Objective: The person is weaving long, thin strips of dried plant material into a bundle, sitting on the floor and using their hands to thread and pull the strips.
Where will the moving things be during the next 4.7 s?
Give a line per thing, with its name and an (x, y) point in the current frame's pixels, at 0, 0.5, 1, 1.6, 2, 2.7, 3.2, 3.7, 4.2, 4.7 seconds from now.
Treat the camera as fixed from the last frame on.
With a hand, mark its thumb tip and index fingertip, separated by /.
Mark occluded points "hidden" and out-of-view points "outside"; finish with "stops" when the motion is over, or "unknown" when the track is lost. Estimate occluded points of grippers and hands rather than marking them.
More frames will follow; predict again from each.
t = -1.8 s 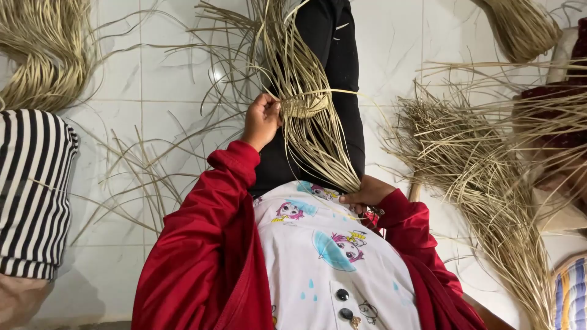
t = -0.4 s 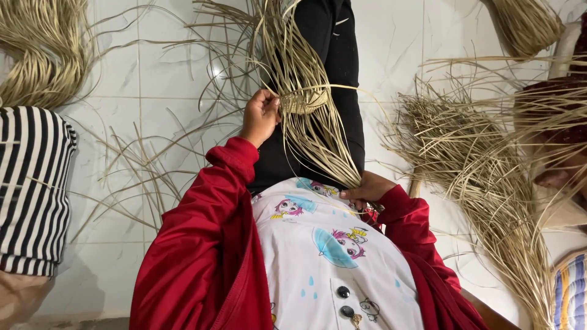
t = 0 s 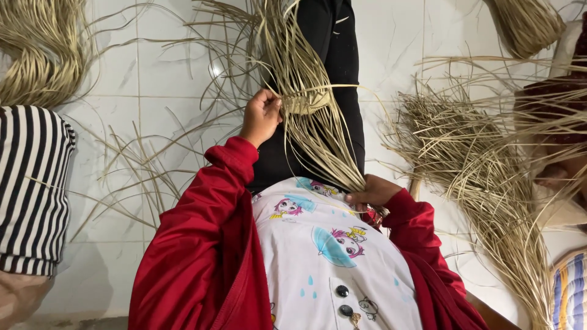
partly woven bundle of dried strips: (305, 101) (321, 122) (319, 116) (319, 114) (319, 114) (321, 117) (317, 120) (317, 119) (321, 119) (323, 122)
left hand: (278, 100)/(280, 100) (298, 118)/(299, 115) (303, 114)/(303, 111) (302, 113)/(300, 109) (302, 111)/(299, 108) (304, 116)/(306, 117) (298, 111)/(301, 112) (306, 113)/(305, 116) (307, 111)/(308, 113) (311, 113)/(311, 117)
right hand: (344, 201)/(355, 203) (384, 132)/(386, 113) (309, 103)/(303, 105) (307, 101)/(302, 99) (306, 100)/(301, 99) (308, 121)/(306, 128) (336, 122)/(336, 117) (301, 122)/(305, 117) (377, 142)/(344, 73) (319, 119)/(321, 120)

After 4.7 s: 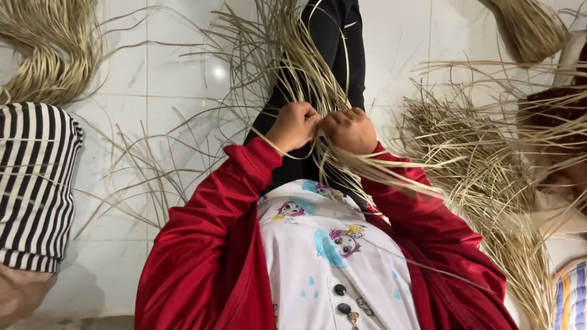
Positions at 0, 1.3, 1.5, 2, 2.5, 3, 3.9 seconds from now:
left hand: (316, 118)/(316, 122) (318, 128)/(322, 126) (318, 128)/(320, 128) (325, 134)/(324, 135) stops
right hand: (324, 124)/(326, 125) (325, 131)/(326, 134) (327, 122)/(326, 127) (328, 130)/(327, 130) (333, 123)/(333, 122) (347, 134)/(344, 139) (342, 134)/(338, 136)

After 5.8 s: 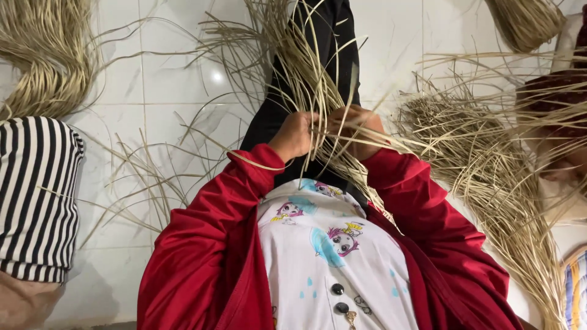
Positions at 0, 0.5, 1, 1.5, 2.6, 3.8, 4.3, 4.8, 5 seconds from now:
left hand: (319, 121)/(323, 122) (315, 114)/(321, 114) (319, 114)/(320, 113) (315, 114)/(319, 116) (305, 118)/(305, 117) (328, 116)/(318, 117) (327, 118)/(317, 123) (330, 115)/(317, 117) (330, 116)/(319, 119)
right hand: (349, 135)/(345, 128) (336, 119)/(334, 118) (340, 129)/(334, 127) (333, 127)/(332, 121) (336, 113)/(336, 117) (331, 146)/(327, 134) (333, 119)/(334, 114) (335, 116)/(341, 117) (332, 125)/(337, 134)

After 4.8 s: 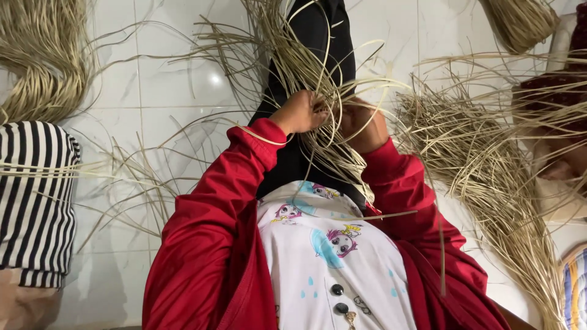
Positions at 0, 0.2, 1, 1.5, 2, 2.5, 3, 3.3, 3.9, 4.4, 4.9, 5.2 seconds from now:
partly woven bundle of dried strips: (330, 121) (330, 121) (328, 118) (318, 112) (318, 114) (322, 116) (320, 126) (321, 119) stops
left hand: (329, 113)/(315, 115) (329, 114)/(318, 117) (333, 103)/(325, 107) (316, 84)/(312, 86) (247, 16)/(256, 27) (308, 115)/(307, 115) (305, 118)/(304, 122) (301, 109)/(302, 104) (246, 91)/(254, 95) (243, 93)/(250, 96) stops
right hand: (334, 114)/(339, 115) (330, 123)/(335, 132) (298, 131)/(329, 106) (329, 166)/(335, 177) (382, 228)/(393, 240) (372, 115)/(376, 94) (368, 199)/(370, 201) (446, 144)/(442, 142) (414, 126)/(421, 120) (424, 128)/(420, 126) (419, 130)/(413, 126) (419, 124)/(414, 120)

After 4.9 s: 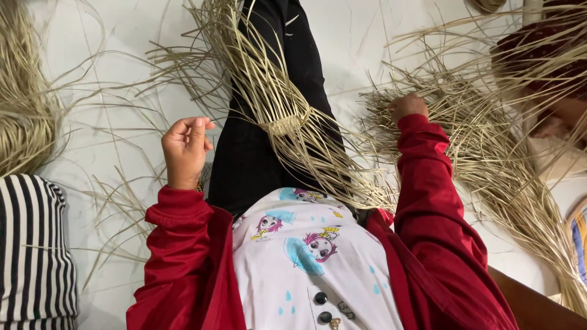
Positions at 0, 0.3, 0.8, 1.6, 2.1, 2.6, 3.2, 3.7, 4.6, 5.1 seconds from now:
single long dried strip: hidden hidden hidden hidden hidden (277, 119) (217, 94) (267, 116) (235, 83) (241, 120)
left hand: (199, 119)/(208, 121) (200, 120)/(209, 123) (199, 124)/(208, 126) (197, 125)/(206, 128) (275, 128)/(272, 119) (272, 120)/(273, 121) (67, 135)/(81, 144) (271, 114)/(254, 131) (241, 92)/(246, 81) (131, 88)/(126, 85)
right hand: (397, 110)/(391, 108) (396, 105)/(390, 102) (389, 102)/(383, 102) (388, 102)/(385, 101) (320, 83)/(318, 84) (284, 121)/(280, 121) (340, 61)/(337, 62) (278, 122)/(274, 118) (250, 99)/(244, 93) (343, 156)/(338, 156)

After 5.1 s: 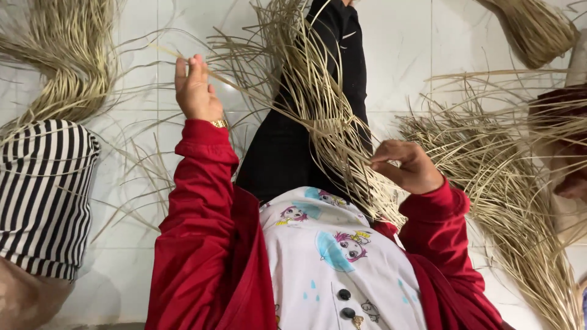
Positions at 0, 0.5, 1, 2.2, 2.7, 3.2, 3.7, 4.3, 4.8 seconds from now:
single long dried strip: (286, 113) (292, 118) hidden (318, 117) (323, 124) (330, 122) (323, 123) (331, 119) (324, 119)
left hand: (193, 60)/(186, 57) (184, 59)/(187, 58) (307, 119)/(313, 108) (318, 124)/(314, 123) (314, 123)/(317, 124) (311, 122)/(312, 123) (314, 122)/(317, 126) (309, 118)/(310, 122) (313, 120)/(315, 124)
right hand: (375, 168)/(371, 167) (395, 178)/(392, 178) outside/(543, 36) (320, 116)/(318, 113) (320, 134)/(318, 132) (346, 126)/(354, 127) (321, 128)/(324, 126) (350, 122)/(351, 114) (324, 128)/(327, 123)

